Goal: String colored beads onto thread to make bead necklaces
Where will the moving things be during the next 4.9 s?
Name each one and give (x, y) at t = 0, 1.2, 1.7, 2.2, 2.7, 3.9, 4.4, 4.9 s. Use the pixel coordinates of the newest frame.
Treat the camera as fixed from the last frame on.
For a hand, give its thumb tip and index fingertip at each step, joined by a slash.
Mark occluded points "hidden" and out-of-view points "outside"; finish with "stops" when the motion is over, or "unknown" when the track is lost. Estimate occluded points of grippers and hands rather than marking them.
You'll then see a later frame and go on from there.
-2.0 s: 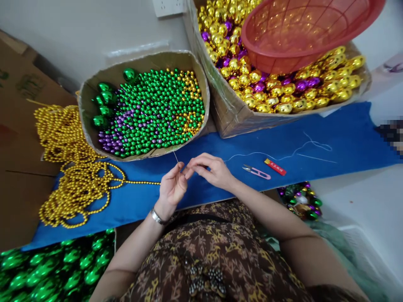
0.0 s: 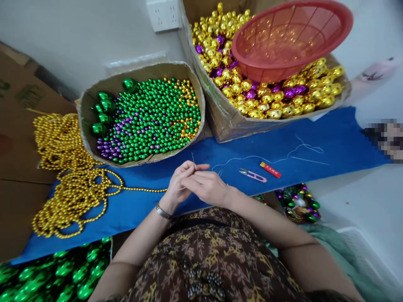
left hand: (195, 166)/(193, 170) (189, 167)/(190, 165) (187, 170)/(185, 157) (189, 173)/(191, 171) (190, 172)/(191, 171) (190, 172)/(190, 176) (189, 172)/(190, 174) (188, 170)/(188, 174)
right hand: (189, 183)/(182, 186) (205, 162)/(201, 152) (192, 174)/(187, 157) (200, 167)/(193, 162) (195, 175)/(186, 167) (192, 175)/(188, 171) (192, 170)/(190, 172) (195, 160)/(194, 159)

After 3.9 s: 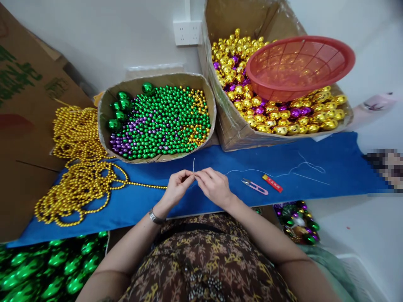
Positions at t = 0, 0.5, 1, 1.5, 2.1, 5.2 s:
left hand: (197, 175)/(196, 179) (196, 175)/(197, 177) (195, 172)/(194, 177) (195, 174)/(194, 178) (189, 170)/(191, 172) (138, 188)/(133, 185)
right hand: (198, 177)/(194, 174) (199, 173)/(197, 175) (204, 164)/(202, 162) (199, 170)/(198, 170) (188, 180)/(191, 161) unknown

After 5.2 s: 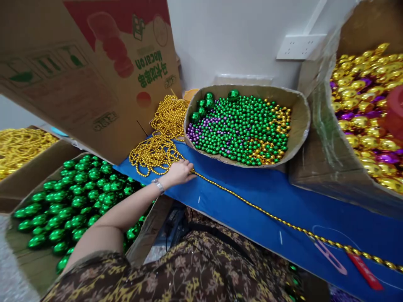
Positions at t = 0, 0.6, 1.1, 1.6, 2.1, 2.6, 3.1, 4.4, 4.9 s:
long gold bead strand: (157, 153) (156, 149) (220, 160) (249, 163) (224, 160) (192, 158) (193, 157) (182, 155) (181, 153)
white thread: hidden hidden outside (315, 214) (307, 217) (303, 213) (300, 215) (301, 210) (309, 213)
left hand: (192, 171)/(189, 167) (142, 128)/(144, 124) (235, 180)/(240, 172) (257, 206)/(248, 206) (208, 165)/(204, 166) (202, 198)/(205, 198) (201, 198)/(201, 198) (205, 179)/(204, 178) (233, 183)/(225, 183)

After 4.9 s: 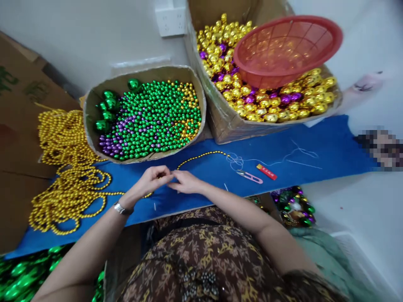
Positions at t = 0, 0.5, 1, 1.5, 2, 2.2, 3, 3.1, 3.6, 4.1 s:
long gold bead strand: (68, 193) (76, 181) (87, 183) (66, 193) (66, 185) (73, 188) (135, 171) stops
white thread: (236, 161) (253, 147) (238, 152) (239, 153) (248, 154) (248, 154) (266, 186) (277, 187) (291, 196) (289, 199)
short gold bead strand: (201, 155) (223, 149) (245, 144) stops
pink thread snips: (251, 177) (251, 177) (249, 174) (209, 165) (212, 159) (226, 157) hidden outside (355, 215) (327, 208)
left hand: (171, 177)/(166, 181) (136, 173)/(134, 174) (151, 174)/(148, 175) (152, 176)/(149, 179) (133, 163)/(132, 169) (163, 174)/(163, 177) (273, 177)/(271, 185) (283, 181)/(278, 187) (299, 192)/(296, 196) (301, 196)/(296, 200)

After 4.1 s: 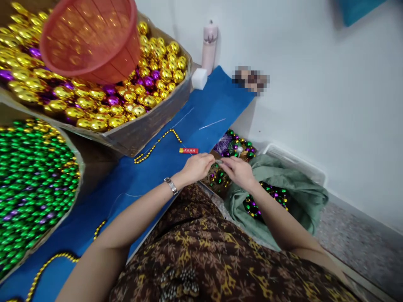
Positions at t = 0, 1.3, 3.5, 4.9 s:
white thread: (216, 162) (176, 163) (177, 161) (151, 188)
pink thread snips: (222, 163) hidden hidden (196, 145)
left hand: (212, 161)/(213, 164) (190, 176)/(194, 173) (192, 174)/(193, 174) (112, 213)/(121, 208)
right hand: (220, 163)/(219, 159) (206, 186)/(208, 183) (235, 198)/(236, 195) (207, 129)/(206, 130)

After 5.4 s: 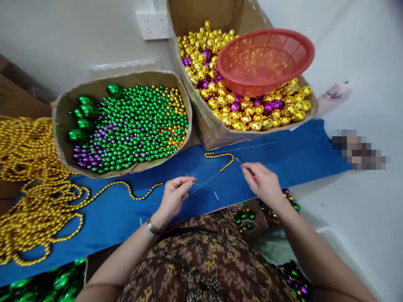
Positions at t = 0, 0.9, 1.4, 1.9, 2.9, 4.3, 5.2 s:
white thread: (207, 180) (201, 188) (202, 188) (201, 191) (198, 175) (192, 189) (177, 182)
long beading needle: (239, 161) (203, 183) (204, 183) (203, 184) (219, 168) (208, 183) (170, 172)
left hand: (193, 180)/(194, 181) (196, 185)/(197, 181) (196, 184)/(198, 181) (197, 184)/(198, 180) (189, 173)/(188, 177) (161, 191)/(163, 185) (138, 157)/(142, 154)
right hand: (245, 168)/(241, 165) (209, 188)/(205, 186) (209, 188)/(205, 187) (208, 188)/(204, 188) (215, 169)/(207, 170) (210, 166)/(200, 159) (189, 184)/(181, 181)

